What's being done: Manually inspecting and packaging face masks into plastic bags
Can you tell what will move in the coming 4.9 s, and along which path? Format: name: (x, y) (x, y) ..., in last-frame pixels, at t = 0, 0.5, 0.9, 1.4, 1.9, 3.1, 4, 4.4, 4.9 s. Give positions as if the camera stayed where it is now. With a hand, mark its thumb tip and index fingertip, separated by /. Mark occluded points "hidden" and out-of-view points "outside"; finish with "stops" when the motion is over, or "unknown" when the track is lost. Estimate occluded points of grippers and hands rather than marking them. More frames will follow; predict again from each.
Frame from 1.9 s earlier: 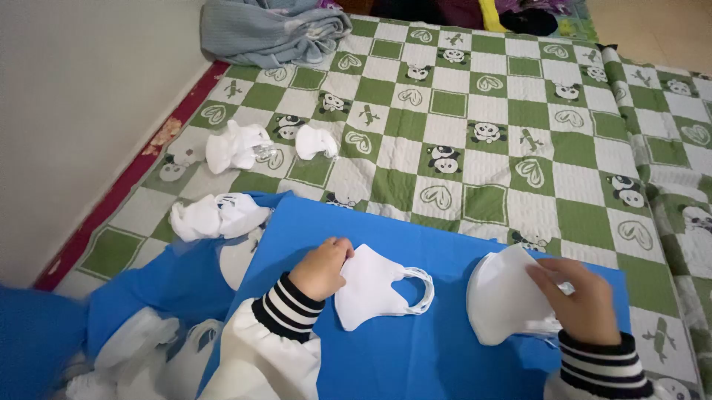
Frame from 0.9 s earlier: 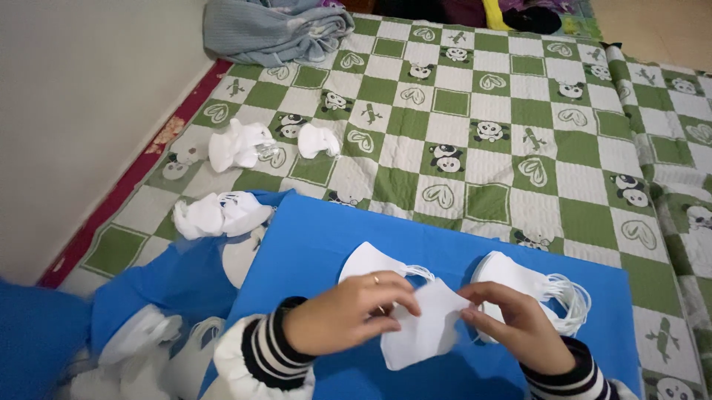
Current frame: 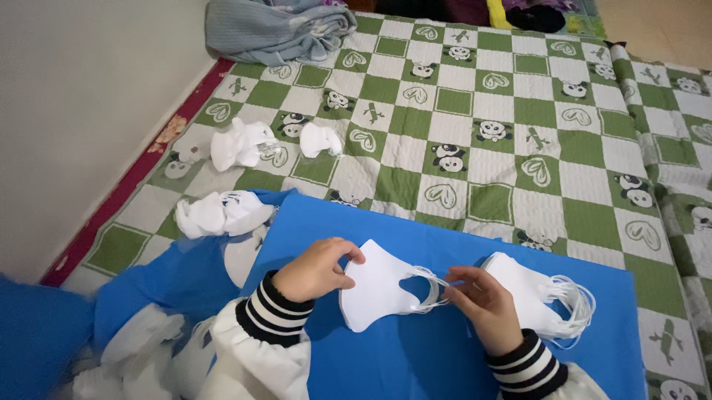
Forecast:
white folded face mask: (521, 289) (521, 289) (521, 289) (521, 289) (521, 289) (521, 289) (525, 287) (528, 289) (480, 347)
left hand: (352, 282)/(362, 265) (347, 283)/(359, 263) (342, 282)/(355, 266) (346, 287)/(350, 267) (342, 284)/(350, 266) (338, 270)/(350, 269) (335, 275)/(350, 267) (336, 275)/(351, 268) (428, 345)/(423, 327)
right hand: (449, 291)/(450, 272) (442, 294)/(437, 289) (439, 295)/(435, 287) (437, 295)/(433, 287) (436, 295)/(432, 287) (493, 291)/(498, 257) (547, 271)/(554, 265) (554, 288)/(556, 283) (495, 327)/(490, 317)

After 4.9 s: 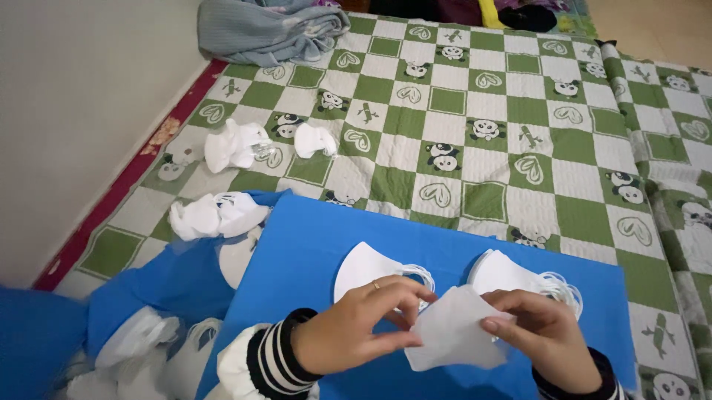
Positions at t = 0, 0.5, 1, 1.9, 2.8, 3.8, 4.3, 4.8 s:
white folded face mask: (456, 328) (451, 326) (398, 299) (387, 293) (371, 281) stops
white folded face mask: hidden (473, 358) (519, 303) (514, 294) (514, 294) (514, 294) (514, 294) (510, 298)
left hand: (420, 340)/(416, 323) (411, 321)/(424, 313) (368, 290)/(389, 286) (361, 286)/(372, 274) (349, 277)/(353, 264) (346, 280)/(349, 266) (349, 284)/(349, 268) (351, 288)/(350, 268)
right hand: (488, 322)/(483, 313) (486, 329)/(491, 326) (544, 285)/(539, 286) (467, 298)/(459, 266) (432, 294)/(426, 276) (429, 295)/(424, 274) (525, 289)/(535, 259) (521, 287)/(537, 268)

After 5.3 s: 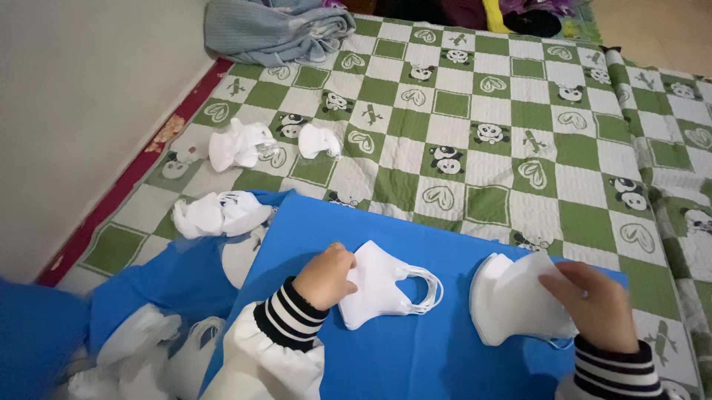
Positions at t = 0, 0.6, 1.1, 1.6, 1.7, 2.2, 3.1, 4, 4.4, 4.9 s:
white folded face mask: (530, 296) (496, 330) (446, 355) (417, 313) (410, 306) (388, 292) (379, 287) stops
left hand: (351, 287)/(351, 269) (396, 277)/(382, 264) (408, 343)/(421, 344) (375, 306)/(389, 299) (370, 299)/(385, 290) (354, 288)/(367, 275) (333, 273)/(353, 271) (334, 269)/(347, 269) (335, 268)/(348, 268) (330, 268)/(345, 273)
right hand: (546, 277)/(548, 279) (513, 316)/(516, 308) (457, 334)/(457, 326) (469, 323)/(462, 306) (475, 318)/(467, 300) (462, 298)/(459, 282) (438, 300)/(432, 295) (437, 301)/(430, 290) (475, 295)/(471, 270) (539, 298)/(552, 263)

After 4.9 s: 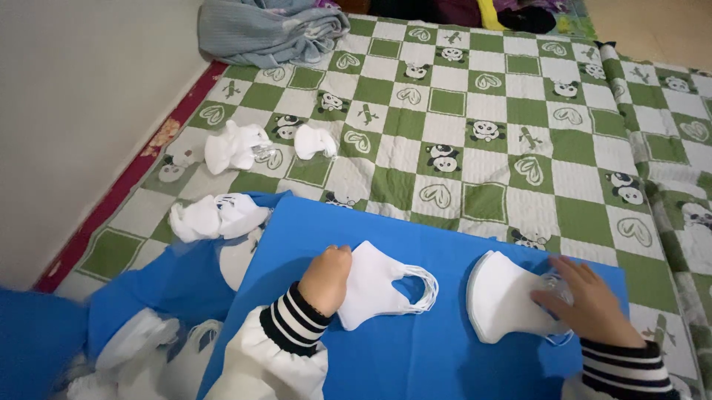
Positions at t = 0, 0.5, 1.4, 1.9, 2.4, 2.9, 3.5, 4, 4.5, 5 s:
white folded face mask: (507, 296) (512, 295) hidden (428, 329) (395, 360) (351, 301) (363, 290) (364, 286) stops
left hand: (327, 268)/(342, 273) (331, 263)/(344, 266) (381, 277)/(379, 251) (415, 321)/(416, 319) (385, 361)/(406, 339) (348, 286)/(358, 280) (338, 277)/(345, 275) (339, 273)/(342, 266) (340, 270)/(340, 261) (345, 270)/(345, 257)
right hand: (536, 294)/(549, 258) (537, 293)/(539, 272) (530, 282)/(532, 282) (467, 318)/(467, 314) (437, 356)/(422, 323) (442, 306)/(443, 295) (437, 297)/(434, 291) (435, 296)/(429, 286) (422, 311)/(415, 295) (426, 304)/(420, 297)

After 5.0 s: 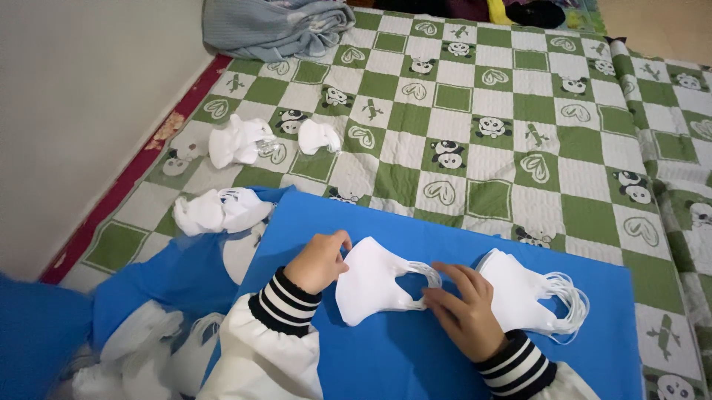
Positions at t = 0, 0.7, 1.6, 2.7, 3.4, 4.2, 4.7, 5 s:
white folded face mask: (517, 289) (517, 289) (510, 296) (507, 293) (449, 328) (372, 280) stops
left hand: (347, 266)/(348, 253) (346, 268)/(348, 253) (345, 268)/(347, 254) (369, 262)/(369, 252) (417, 320)/(432, 316) (347, 269)/(357, 262) stops
right hand: (429, 302)/(423, 294) (433, 295)/(425, 281) (518, 287)/(523, 268) (539, 283)/(546, 278) (484, 313)/(480, 303) (454, 300)/(447, 272) (446, 306)/(430, 291) (444, 308)/(430, 290)

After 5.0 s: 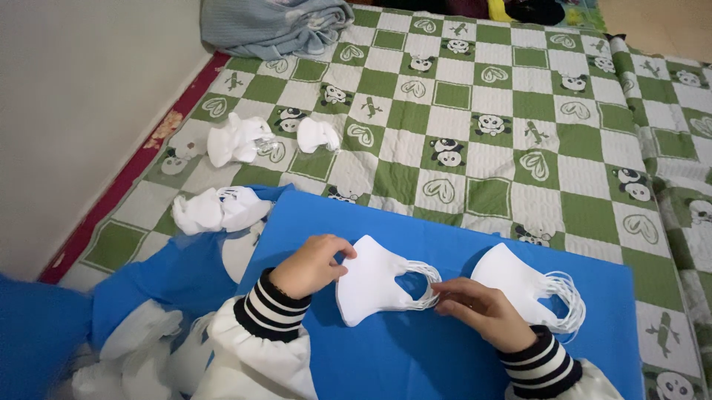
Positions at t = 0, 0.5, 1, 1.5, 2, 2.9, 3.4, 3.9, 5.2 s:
white folded face mask: (510, 278) (510, 278) (510, 278) (510, 278) (507, 290) (477, 328) (432, 324) (378, 288) (371, 280)
left hand: (346, 268)/(354, 258) (342, 270)/(348, 260) (342, 266)/(345, 263) (346, 269)/(345, 266) (348, 270)/(345, 267) (432, 324)/(442, 293) (411, 311)/(411, 310) (357, 278)/(367, 258) (347, 266)/(351, 254)
right hand: (445, 305)/(431, 288) (446, 305)/(430, 288) (446, 305)/(430, 290) (521, 274)/(528, 249) (524, 274)/(533, 264) (504, 304)/(507, 302) (483, 319)/(479, 308) (469, 301)/(468, 265) (446, 297)/(434, 283)

